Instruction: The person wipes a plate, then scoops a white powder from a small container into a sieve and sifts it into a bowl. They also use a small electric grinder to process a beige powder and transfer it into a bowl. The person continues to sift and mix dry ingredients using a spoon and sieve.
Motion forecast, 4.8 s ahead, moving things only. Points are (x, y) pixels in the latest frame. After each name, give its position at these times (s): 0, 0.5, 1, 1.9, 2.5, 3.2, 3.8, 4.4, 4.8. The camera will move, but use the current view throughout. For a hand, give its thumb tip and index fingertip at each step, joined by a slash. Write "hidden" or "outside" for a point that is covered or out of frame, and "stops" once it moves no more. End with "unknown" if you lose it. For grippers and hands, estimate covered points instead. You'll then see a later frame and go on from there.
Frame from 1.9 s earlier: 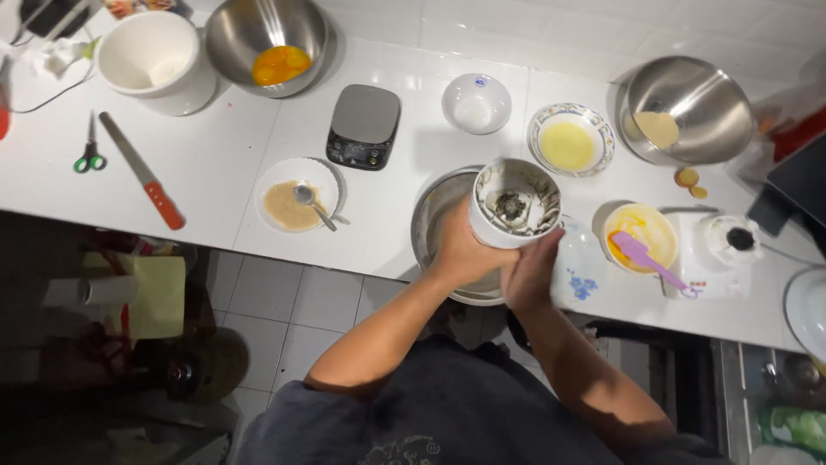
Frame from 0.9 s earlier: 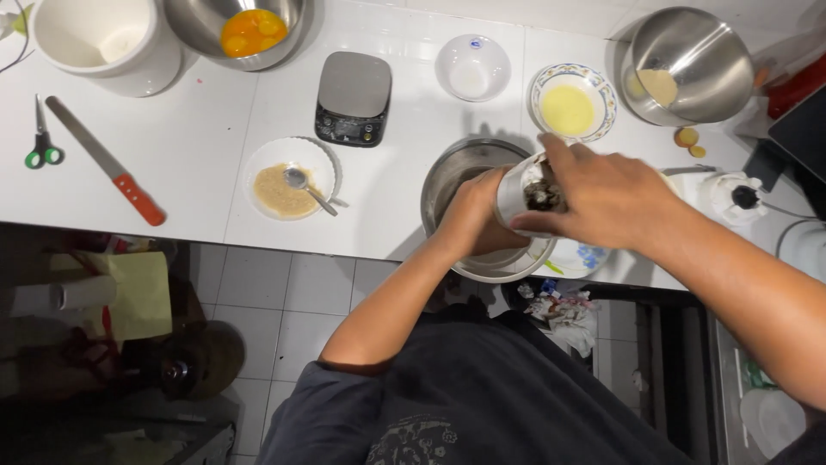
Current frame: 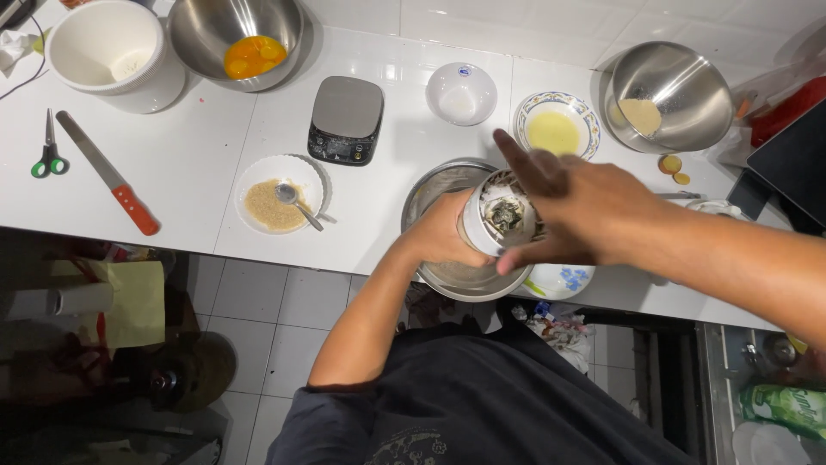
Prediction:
white grinder blade lid: (501, 214) (528, 189) (545, 101) (409, 143) (423, 146) stops
clear grinder cup: (472, 229) (479, 216) (480, 210) (469, 216) (482, 203) (488, 204) (484, 205) (484, 209) (495, 218)
left hand: (499, 264)/(501, 209) (480, 252)/(491, 189) (493, 241)/(477, 177) (491, 237)/(453, 188) (509, 232)/(466, 178) (411, 221)/(391, 203) (408, 231)/(403, 215) (494, 236)/(488, 179) (506, 248)/(507, 195)
right hand: (499, 281)/(496, 153) (553, 209)/(526, 169) (546, 138)/(560, 71) (419, 170)/(409, 123) (504, 183)/(472, 117) (490, 237)/(510, 176) (491, 240)/(502, 186) (486, 259)/(543, 186) (550, 223)/(551, 196)

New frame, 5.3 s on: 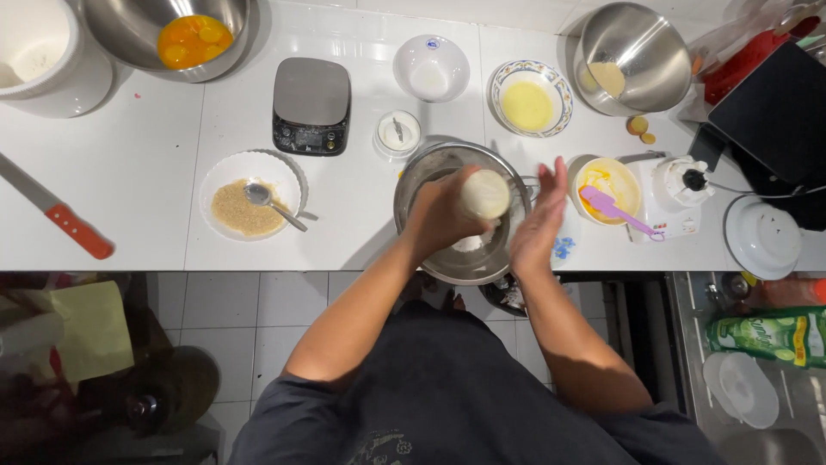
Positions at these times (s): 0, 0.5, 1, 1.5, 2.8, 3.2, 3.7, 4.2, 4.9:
clear grinder cup: (483, 196) (445, 174) (330, 163) (352, 186) (341, 193) stops
metal spoon: (274, 204) (274, 204) (274, 204) (274, 204) (369, 184) (501, 206) (489, 224) (527, 193) (548, 172)
left hand: (499, 224)/(490, 170) (460, 186)/(419, 140) (302, 150)/(327, 164) (327, 180)/(362, 191) (315, 304)/(323, 296) (419, 253)/(389, 234) (418, 244)/(397, 222) (394, 213)/(380, 203) (379, 207)/(381, 200)
right hand: (543, 202)/(513, 163) (594, 230)/(592, 202) (580, 247)/(576, 227) (590, 247)/(581, 229) (409, 206)/(416, 204) (524, 232)/(522, 219) (514, 252)/(503, 238) (524, 217)/(535, 229) (530, 216)/(537, 217)

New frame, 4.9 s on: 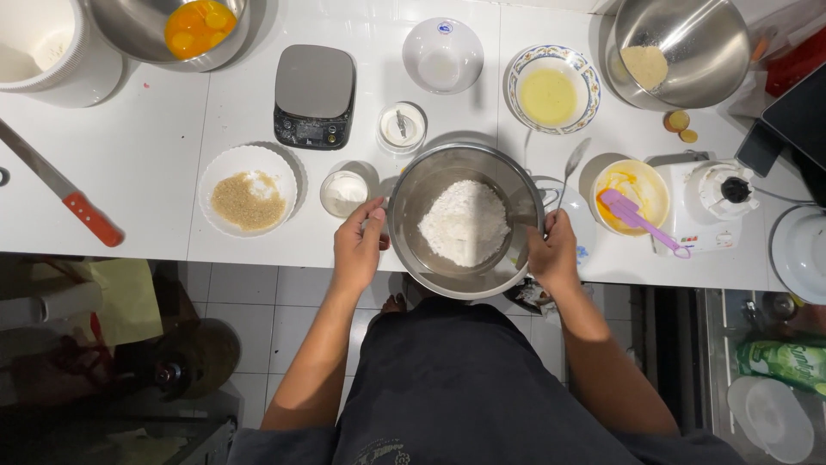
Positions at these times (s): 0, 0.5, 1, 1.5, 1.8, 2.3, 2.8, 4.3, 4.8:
left hand: (377, 211)/(382, 202) (376, 206)/(388, 190) (363, 191)/(390, 164) (374, 185)/(391, 163) (356, 185)/(399, 160) (367, 185)/(398, 164) (357, 185)/(401, 161) (365, 194)/(389, 173) (363, 189)/(395, 180)

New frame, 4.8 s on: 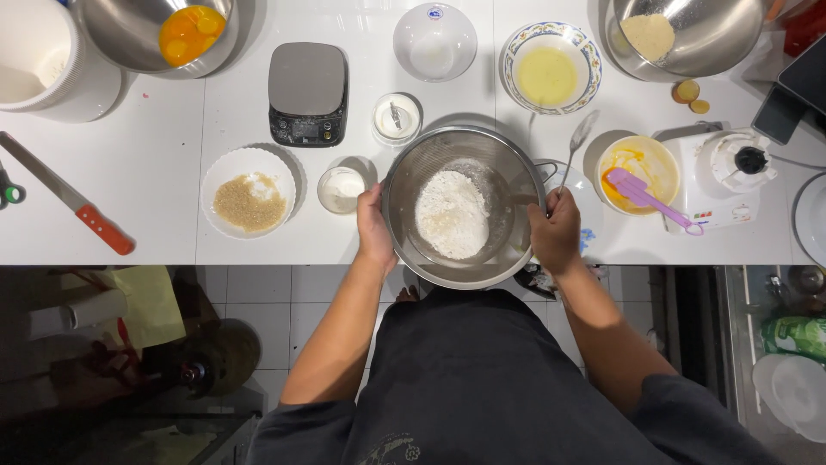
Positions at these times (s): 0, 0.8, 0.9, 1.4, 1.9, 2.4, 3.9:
metal spoon: (573, 151) (586, 157) (577, 151) (582, 153) (585, 155) (590, 154) (581, 153)

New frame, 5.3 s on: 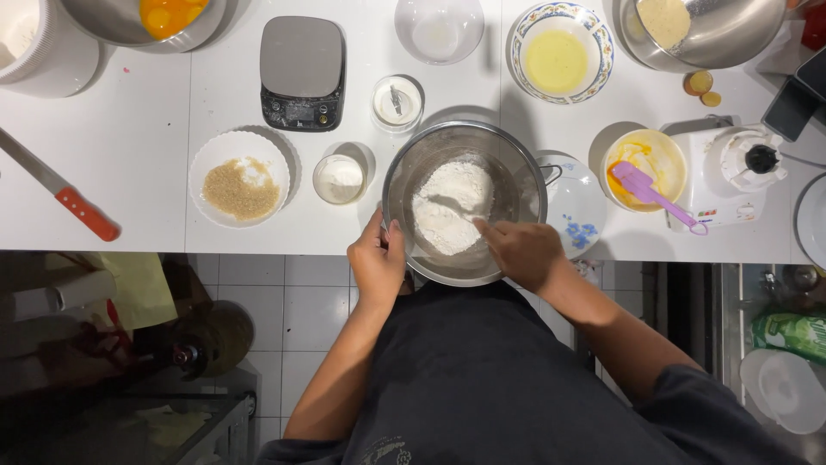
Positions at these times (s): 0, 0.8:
metal spoon: (462, 213) (480, 204)
right hand: (495, 241)/(481, 223) (515, 231)/(497, 209)

